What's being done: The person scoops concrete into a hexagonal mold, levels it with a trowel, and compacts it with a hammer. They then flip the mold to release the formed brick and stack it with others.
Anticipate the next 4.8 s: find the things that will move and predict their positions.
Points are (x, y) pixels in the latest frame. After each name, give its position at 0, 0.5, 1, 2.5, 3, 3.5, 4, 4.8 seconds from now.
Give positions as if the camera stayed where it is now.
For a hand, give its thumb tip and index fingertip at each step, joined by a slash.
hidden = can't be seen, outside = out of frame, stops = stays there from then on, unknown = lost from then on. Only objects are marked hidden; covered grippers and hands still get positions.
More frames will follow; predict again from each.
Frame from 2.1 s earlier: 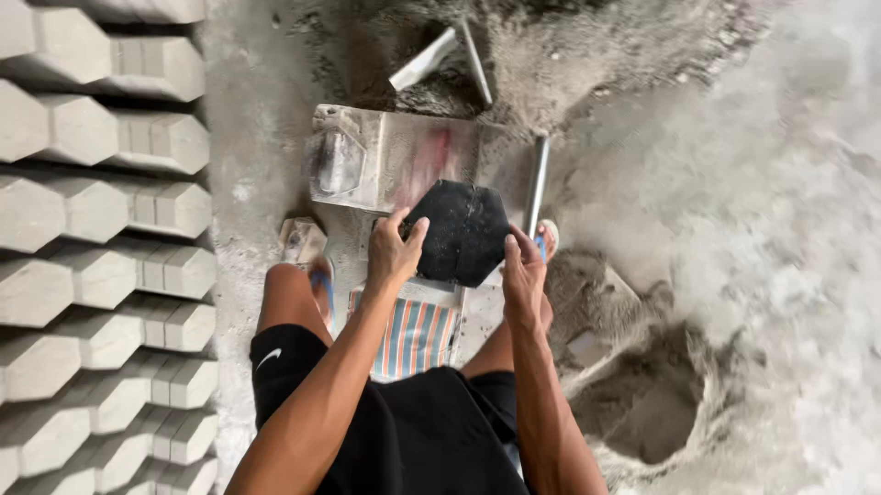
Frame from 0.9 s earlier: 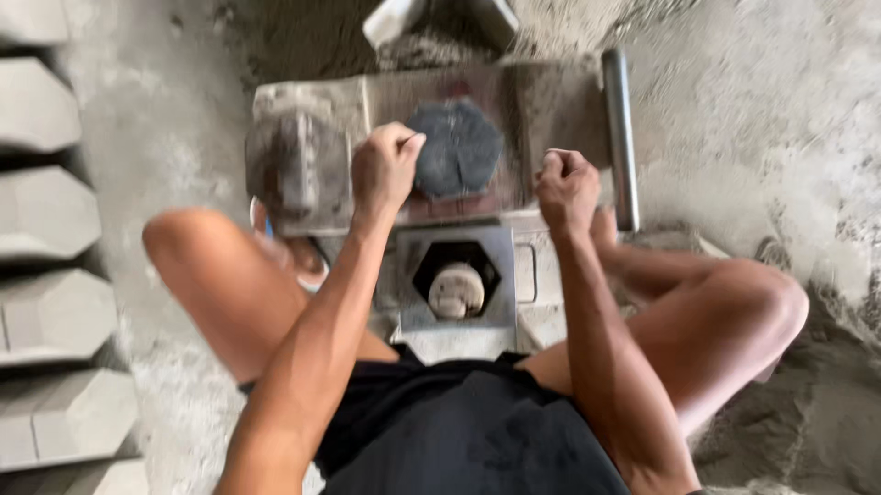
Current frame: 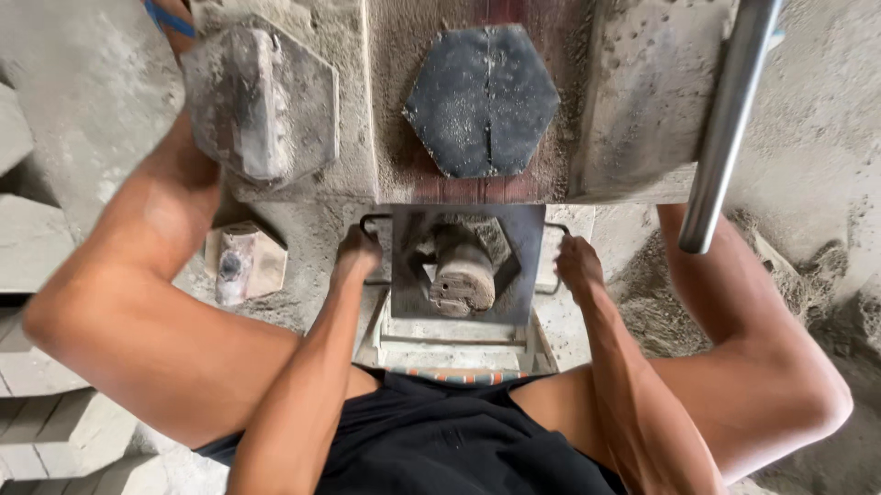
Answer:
steel hexagonal mold with handles: (464, 261) (483, 237) (488, 62) (484, 88) stops
narrow scooping paddle: outside outside outside outside outside outside outside (558, 125)
left hand: (379, 234)/(370, 242) (310, 203)/(305, 194) (309, 38)/(292, 9) outside outside outside outside outside
right hand: (564, 240)/(557, 245) (679, 193)/(644, 207) (665, 24)/(649, 45) outside outside outside outside (645, 127)/(586, 115)

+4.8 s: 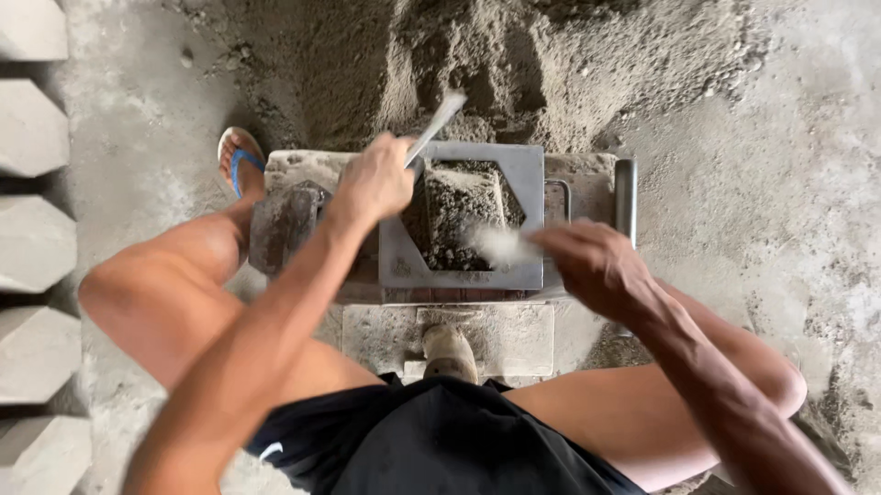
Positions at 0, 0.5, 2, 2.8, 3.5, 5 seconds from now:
narrow scooping paddle: (431, 131) (405, 60) (437, 160) (440, 30) (405, 30) (492, 155)
narrow scooping paddle: (509, 245) (517, 118) (482, 176) (510, 117) (460, 114) (491, 226)
left hand: (411, 176)/(409, 168) (395, 113)/(392, 97) (431, 215)/(423, 196) (407, 57)/(422, 45) (388, 39)/(388, 32) (444, 170)/(478, 152)
right hand: (554, 245)/(524, 239) (549, 136)/(552, 145) (499, 224)/(500, 192) (535, 124)/(543, 128) (473, 98)/(482, 111) (541, 241)/(543, 243)

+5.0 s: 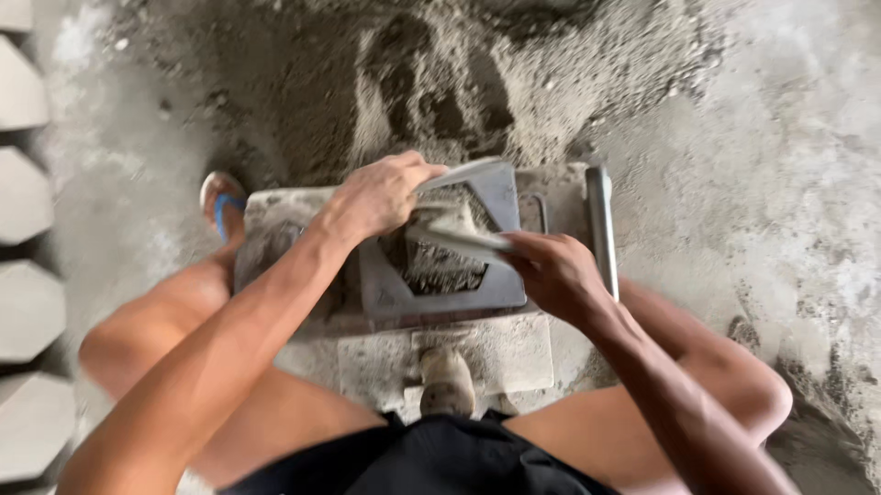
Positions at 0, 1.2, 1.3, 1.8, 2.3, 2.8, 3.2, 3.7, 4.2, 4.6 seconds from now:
narrow scooping paddle: (458, 175) (416, 98) stops
narrow scooping paddle: (465, 243) (479, 96) stops
wooden hexagonal press with handle: hidden (275, 330) (266, 345) (244, 384) (230, 409) (105, 407) (269, 260) (470, 217) (463, 221) (436, 242)
steel hammering rod: (602, 234) (602, 234) (602, 234) (602, 234) (602, 234) (602, 234) (602, 234) (608, 233) (639, 227) (488, 289)
left hand: (411, 195)/(443, 174) (337, 162)/(333, 179) (337, 196)/(333, 203) (187, 199)/(200, 201) (225, 388)/(194, 381) (89, 405)/(66, 381) (316, 242)/(286, 195) (525, 218)/(491, 182) (515, 238)/(496, 195) (420, 251)/(404, 205)
right hand: (514, 254)/(516, 255) (557, 182)/(557, 197) (541, 215)/(540, 219) (480, 185)/(478, 210) (136, 425)/(127, 413) (21, 371)/(64, 386) (461, 207)/(465, 177) (594, 224)/(613, 213) (636, 183)/(622, 198) (472, 247)/(487, 251)

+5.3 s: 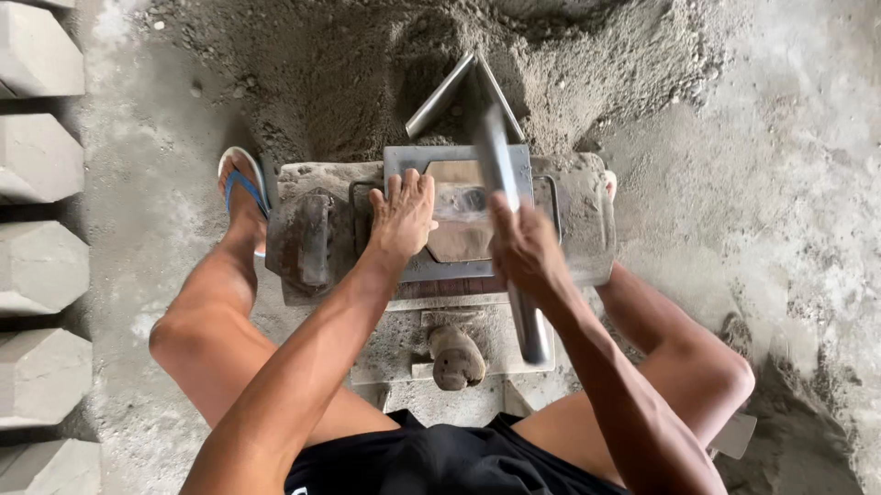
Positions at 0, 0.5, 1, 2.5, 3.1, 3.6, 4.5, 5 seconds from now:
wooden hexagonal press with handle: (461, 209) (462, 215) (468, 213) (207, 326) (274, 382) stops
steel hammering rod: (509, 220) (518, 235) (563, 262) (551, 247) stops
flat rectangular metal trowel: (734, 435) (734, 435) (734, 435) hidden hidden hidden (684, 444) (600, 431)
left hand: (435, 226)/(423, 193) (435, 225)/(424, 193) (477, 229)/(466, 182) (142, 369)/(120, 377) (187, 286)/(140, 276) (442, 199)/(403, 171) (823, 457)/(778, 442) (760, 440)/(730, 431)
right hand: (500, 201)/(492, 232) (512, 218)/(499, 239) (589, 262)/(556, 274) (122, 382)/(140, 351) (202, 305)/(180, 278) (485, 189)/(516, 160) (712, 472)/(705, 473) (591, 423)/(579, 411)

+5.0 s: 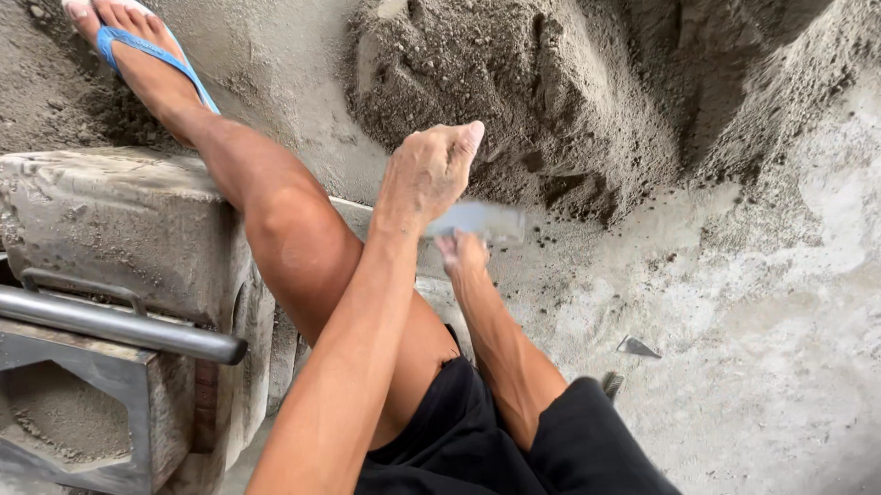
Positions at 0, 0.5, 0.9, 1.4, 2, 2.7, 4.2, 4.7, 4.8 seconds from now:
flat rectangular metal trowel: (478, 223) (535, 178) (397, 34) outside outside outside (476, 93) hidden hidden
left hand: (472, 130)/(474, 133) (464, 109)/(478, 96) outside outside outside outside (361, 144)/(384, 129) outside outside
right hand: (465, 228)/(453, 227) (508, 191)/(524, 195) (377, 108)/(395, 98) (1, 459)/outside outside outside (423, 90)/(411, 32) (56, 197)/(115, 204) outside

